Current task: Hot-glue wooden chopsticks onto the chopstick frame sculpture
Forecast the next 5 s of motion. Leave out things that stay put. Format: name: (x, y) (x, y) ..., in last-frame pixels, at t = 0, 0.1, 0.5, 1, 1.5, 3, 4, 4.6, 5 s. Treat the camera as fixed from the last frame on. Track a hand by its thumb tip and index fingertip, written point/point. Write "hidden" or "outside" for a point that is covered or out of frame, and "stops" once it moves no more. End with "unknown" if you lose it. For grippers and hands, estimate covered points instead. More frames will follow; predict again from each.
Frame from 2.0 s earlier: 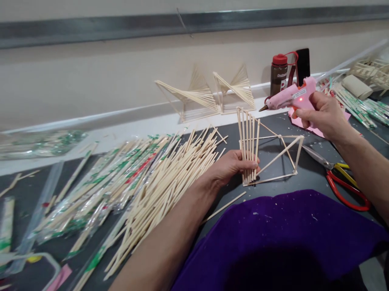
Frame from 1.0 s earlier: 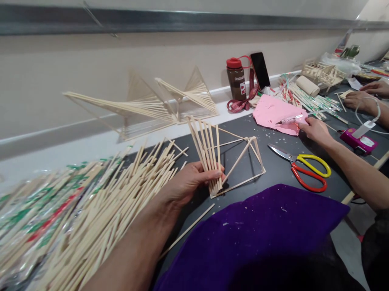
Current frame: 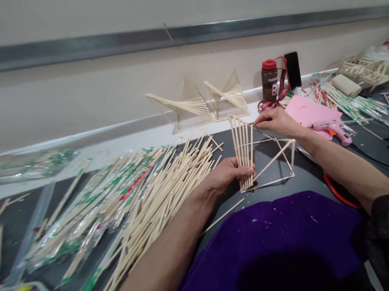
right hand: (257, 127)/(253, 128) (256, 128)/(252, 129) (254, 127)/(250, 130) (251, 127)/(248, 130) (249, 125)/(250, 130) stops

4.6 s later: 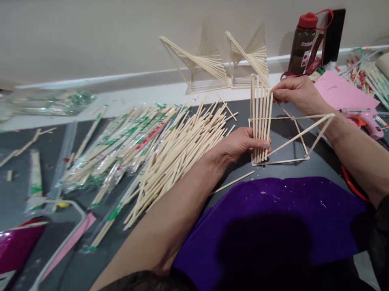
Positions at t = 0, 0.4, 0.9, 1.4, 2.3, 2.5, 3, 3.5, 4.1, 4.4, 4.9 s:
left hand: (272, 146)/(268, 145) (273, 146)/(268, 146) (272, 146)/(267, 146) (273, 146)/(268, 145) (273, 146)/(269, 145) (273, 146)/(269, 145) (273, 146)/(268, 145) (273, 146)/(269, 146) (275, 146)/(270, 145) (281, 146)/(277, 144) (283, 140)/(279, 138)
right hand: (271, 94)/(270, 97) (271, 94)/(270, 97) (273, 94)/(271, 100) (272, 93)/(271, 99) (272, 92)/(271, 97) (272, 93)/(270, 98) (274, 94)/(271, 101) (273, 94)/(272, 101) (298, 92)/(297, 93) (329, 119)/(322, 115) (350, 134)/(341, 129)

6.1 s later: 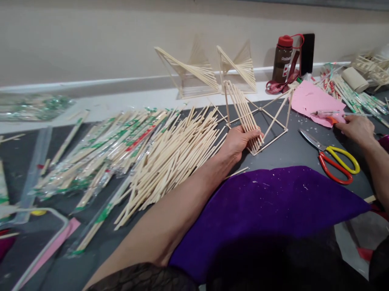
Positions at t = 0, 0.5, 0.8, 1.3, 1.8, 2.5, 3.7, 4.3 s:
pink hot glue gun: (334, 116) (345, 103) (324, 126) (293, 144) (288, 143) stops
right hand: (335, 122)/(343, 125) (343, 120)/(342, 117) (318, 142)/(313, 140) (298, 158)/(294, 162) (294, 157)/(295, 165) (293, 155)/(293, 163) (293, 156)/(300, 168) (294, 155)/(302, 168)

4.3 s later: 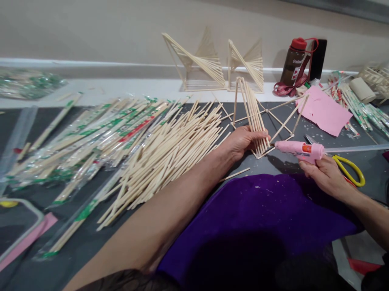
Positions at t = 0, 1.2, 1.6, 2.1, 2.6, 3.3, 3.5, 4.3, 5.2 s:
pink hot glue gun: (303, 150) (303, 150) (306, 150) (334, 135) (351, 119) (343, 126) stops
right hand: (301, 162)/(308, 176) (300, 162)/(309, 177) (304, 161)/(308, 175) (332, 140)/(321, 148) (351, 118)/(348, 122) (334, 125)/(333, 128) (290, 151)/(286, 152) (267, 150)/(268, 152) (267, 151)/(269, 152)

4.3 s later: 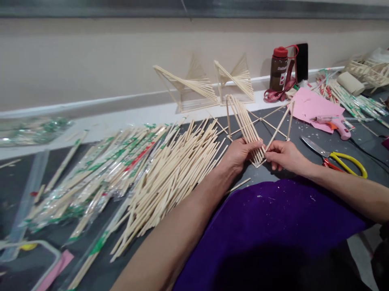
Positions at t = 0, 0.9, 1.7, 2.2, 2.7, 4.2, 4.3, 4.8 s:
chopstick frame sculpture: (258, 129) (258, 130) (262, 135) (268, 141) (264, 142) (264, 141) (264, 141) (267, 140)
left hand: (266, 144)/(262, 144) (266, 144)/(260, 144) (265, 148)/(260, 148) (261, 155)/(260, 154) stops
right hand: (264, 157)/(266, 158) (264, 157)/(266, 159) (296, 116)/(294, 109) (301, 128)/(300, 132) (261, 114)/(259, 117) (252, 113)/(253, 117) stops

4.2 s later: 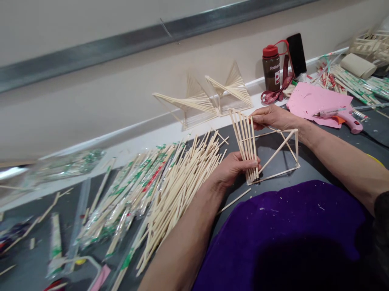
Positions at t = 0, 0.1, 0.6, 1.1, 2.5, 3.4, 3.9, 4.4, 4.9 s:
chopstick frame sculpture: (263, 148) (262, 148) (265, 146) (267, 141) (266, 141) (258, 138) (256, 137) stops
left hand: (260, 165)/(257, 164) (260, 164)/(258, 164) (260, 164)/(259, 163) (262, 163)/(260, 163) (265, 162)/(263, 162) (267, 149)/(264, 151) (267, 152)/(263, 152) (266, 153)/(263, 153) (266, 153)/(264, 156)
right hand: (246, 121)/(248, 124) (246, 121)/(249, 124) (247, 121)/(250, 124) (246, 117)/(252, 125) (282, 69)/(276, 75) (266, 159)/(269, 166) (264, 163)/(268, 171) stops

